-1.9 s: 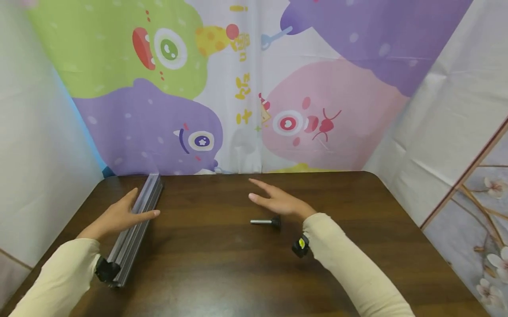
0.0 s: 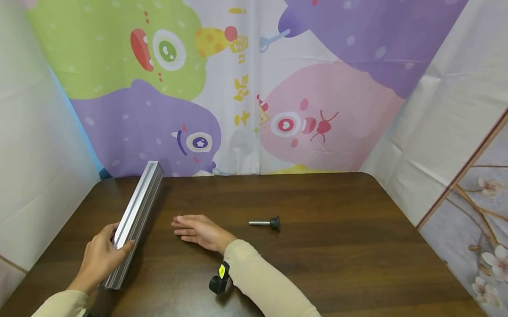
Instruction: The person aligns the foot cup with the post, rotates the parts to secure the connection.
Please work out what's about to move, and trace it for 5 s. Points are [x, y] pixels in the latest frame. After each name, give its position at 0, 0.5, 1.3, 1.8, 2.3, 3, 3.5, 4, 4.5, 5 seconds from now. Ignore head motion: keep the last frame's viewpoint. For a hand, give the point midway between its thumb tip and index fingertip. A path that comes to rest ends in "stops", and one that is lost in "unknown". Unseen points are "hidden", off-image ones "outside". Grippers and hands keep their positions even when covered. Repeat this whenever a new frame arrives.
silver aluminum post: [136, 218] [142, 217] [160, 214] [175, 217] [191, 208] [215, 197] [220, 205] [225, 214] [229, 218] [228, 219]
left hand: [133, 230] [137, 228] [158, 222] [171, 226] [188, 219] [218, 215] [226, 224] [231, 233] stops
right hand: [178, 216] [178, 215] [180, 207] [189, 195] [203, 185] [220, 179] [226, 196] [232, 207] [237, 214] [238, 213]

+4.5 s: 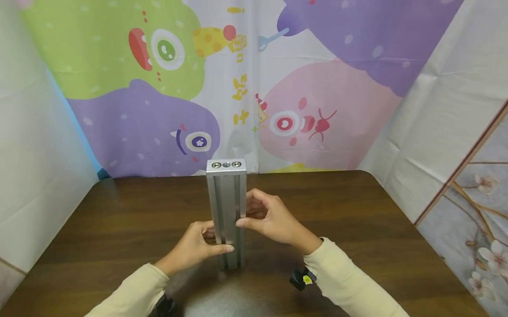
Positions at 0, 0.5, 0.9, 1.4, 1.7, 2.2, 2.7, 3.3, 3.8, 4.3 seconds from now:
black foot cup with threaded stem: [271, 222] [271, 222] [271, 222] [271, 222] [271, 222] [264, 222] [265, 222] [267, 221] [279, 211] [286, 183]
right hand: [237, 213] [238, 212] [237, 213] [242, 205] [262, 195] [272, 212] [269, 216] [273, 214] [288, 204] [297, 176]

